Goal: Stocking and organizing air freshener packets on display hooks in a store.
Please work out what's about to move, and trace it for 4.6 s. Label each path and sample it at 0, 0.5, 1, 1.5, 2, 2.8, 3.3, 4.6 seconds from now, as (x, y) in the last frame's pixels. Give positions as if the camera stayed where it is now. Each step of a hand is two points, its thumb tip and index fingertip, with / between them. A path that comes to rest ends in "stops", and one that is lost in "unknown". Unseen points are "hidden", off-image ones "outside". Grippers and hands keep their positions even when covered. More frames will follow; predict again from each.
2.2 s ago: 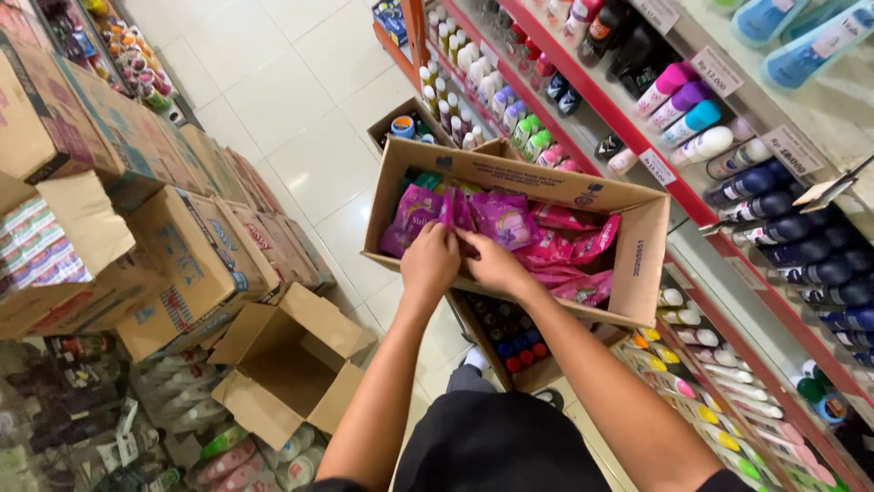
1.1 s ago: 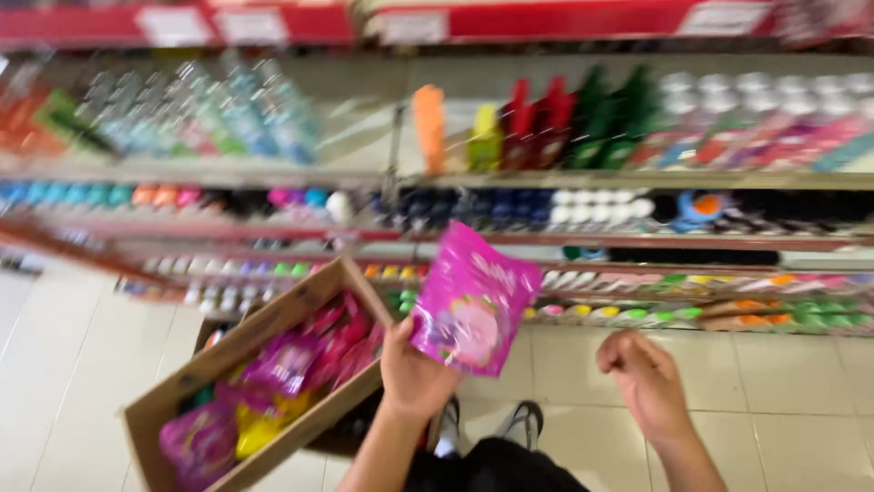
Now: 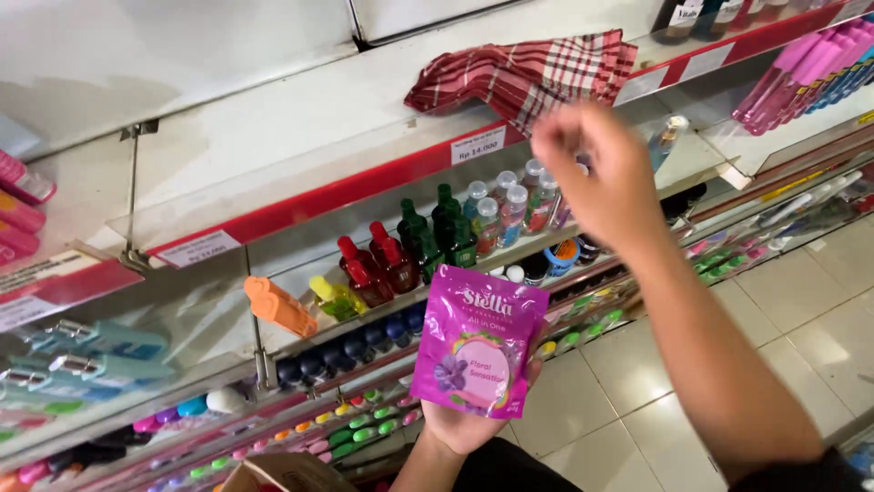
purple Stella air freshener packet: (478, 342) (506, 319) (630, 287) (643, 424) (625, 423) (701, 423) (685, 423) hidden
red plaid cloth: (526, 79) (532, 66) (636, 346) (687, 356) (650, 354) (734, 357) (719, 362) (690, 366)
left hand: (443, 329)/(497, 308) (469, 304)/(523, 294) (587, 352)/(628, 350) (667, 410)/(677, 376) (643, 408)/(644, 367) (721, 403)/(725, 371) (704, 406)/(710, 379) (661, 397)/(673, 374)
right hand: (535, 149)/(536, 134) (574, 48)/(559, 21) (643, 445)/(646, 370) (698, 431)/(687, 375) (665, 415)/(653, 366) (740, 413)/(732, 365) (724, 417)/(720, 370) (685, 417)/(706, 364)

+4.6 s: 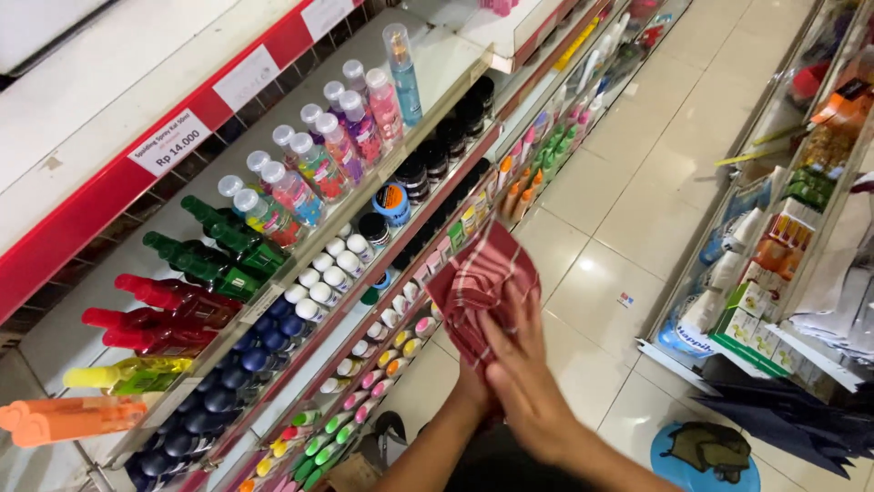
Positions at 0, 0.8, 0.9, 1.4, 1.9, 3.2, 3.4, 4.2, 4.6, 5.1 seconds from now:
purple Stella air freshener packet: hidden hidden (490, 357) (508, 341) (518, 346) (426, 306) (443, 327) (337, 327) (350, 368) (418, 283)
red plaid cloth: (485, 290) (492, 308) (505, 289) (540, 261) (536, 278) (495, 330) (438, 385) (374, 328) (316, 290) (316, 308)
left hand: (496, 320)/(508, 287) (491, 329)/(515, 305) (492, 334)/(515, 308) (491, 349)/(517, 325) (511, 338)/(524, 307) (363, 319)/(421, 285) (411, 330)/(415, 285) (312, 322)/(323, 266) (335, 335)/(382, 299) (336, 323)/(385, 300)
right hand: (491, 347)/(498, 280) (519, 366)/(507, 307) (512, 336)/(488, 278) (542, 306)/(533, 248) (538, 305)/(534, 255) (519, 295)/(493, 294) (485, 311)/(450, 319) (385, 362)/(379, 315) (334, 383)/(332, 312) (322, 366)/(309, 308)

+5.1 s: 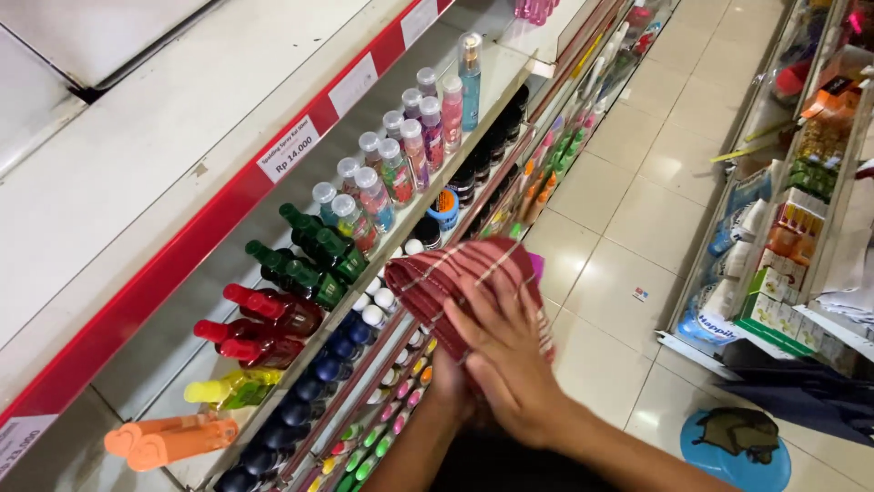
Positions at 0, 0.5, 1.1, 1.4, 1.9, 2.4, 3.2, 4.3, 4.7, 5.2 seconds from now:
purple Stella air freshener packet: (533, 269) (479, 320) (445, 298) (430, 296) (438, 276) (451, 247) (458, 246) (465, 216) (468, 216) (414, 230)
red plaid cloth: (467, 290) (489, 234) (557, 281) (501, 311) (514, 304) (519, 300) (528, 282) (526, 268) (534, 244) (536, 247)
left hand: (453, 313)/(494, 289) (451, 307)/(494, 293) (383, 293)/(446, 269) (394, 292)/(422, 270) (411, 290)/(432, 273) (468, 287)/(456, 263) (482, 281)/(476, 257) (502, 248)/(497, 231) (506, 238)/(499, 221) (448, 241)/(434, 227)
right hand: (479, 348)/(462, 290) (501, 293)/(486, 246) (596, 244)/(577, 236) (491, 359)/(490, 319) (519, 312)/(527, 306) (495, 304)/(493, 286) (508, 295)/(505, 257) (526, 295)/(504, 256) (534, 270)/(513, 226) (556, 224)/(531, 207)

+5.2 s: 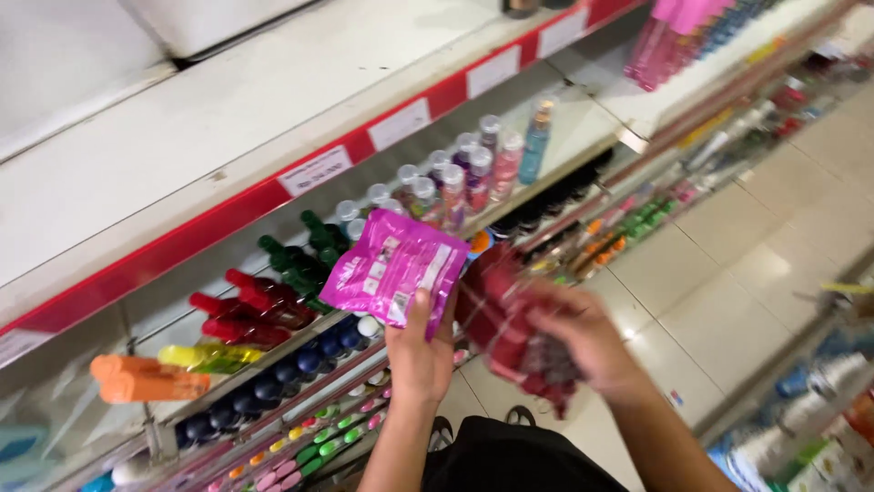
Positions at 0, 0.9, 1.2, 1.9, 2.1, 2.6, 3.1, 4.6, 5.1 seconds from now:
purple Stella air freshener packet: (396, 271) (399, 317) (418, 329) (442, 371) (495, 405) (427, 471) outside hidden hidden
red plaid cloth: (513, 328) (447, 92) (456, 60) (446, 77) stops
left hand: (421, 295)/(418, 273) (420, 338)/(413, 321) (440, 345)/(431, 330) (490, 384)/(391, 382) (447, 380)/(379, 360) (372, 387)/(370, 378) (122, 465)/(143, 443) unknown
right hand: (538, 317)/(520, 290) (429, 99)/(403, 41) (430, 2)/outside (441, 332)/(404, 282) (471, 337)/(445, 327) (416, 402)/(374, 355) outside unknown

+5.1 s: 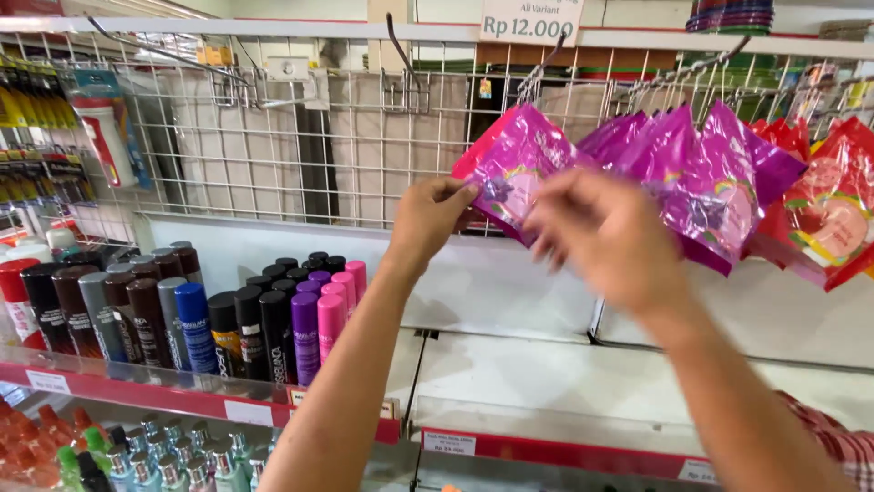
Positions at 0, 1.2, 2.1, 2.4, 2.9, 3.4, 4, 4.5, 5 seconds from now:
left hand: (473, 188)/(476, 192) (417, 340)/(428, 346) outside outside outside outside outside outside outside
right hand: (537, 209)/(529, 206) (579, 367)/(568, 370) outside outside outside outside outside outside outside

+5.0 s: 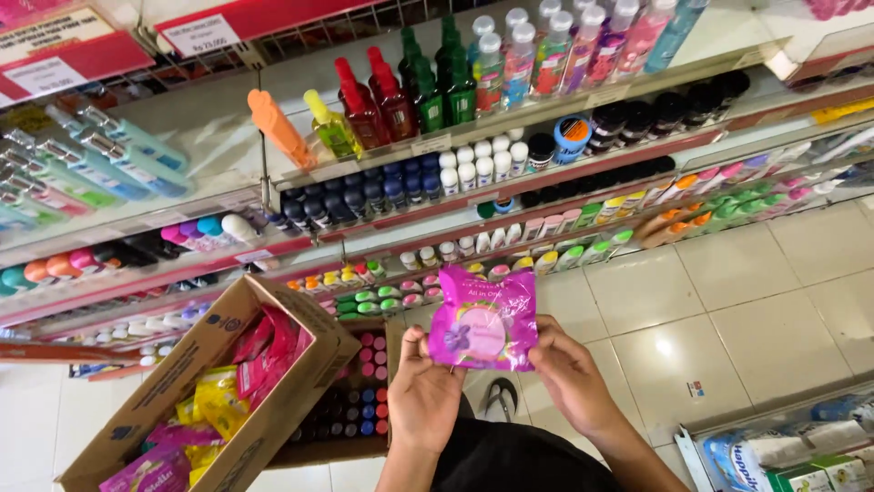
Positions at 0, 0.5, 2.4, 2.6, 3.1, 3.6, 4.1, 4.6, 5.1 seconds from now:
purple Stella air freshener packet: (485, 318) (464, 280) (354, 142) (371, 144) (438, 211) (496, 283) (454, 229) (495, 272) (573, 333)
red plaid cloth: outside outside outside outside (428, 146) (517, 236) (521, 306) (581, 372) (630, 310)
left hand: (433, 353)/(423, 336) (421, 273)/(459, 256) (320, 223)/(359, 197) (331, 157)/(373, 128) (429, 215)/(470, 171) (464, 270)/(505, 242) (457, 286)/(488, 261) (459, 291)/(515, 245) (506, 325)/(594, 322)
right hand: (537, 345)/(535, 354) (528, 300)/(530, 308) outside outside (423, 184)/(403, 71) (532, 241)/(538, 153) (525, 360)/(537, 275) (547, 393)/(560, 321) (616, 339)/(631, 198)

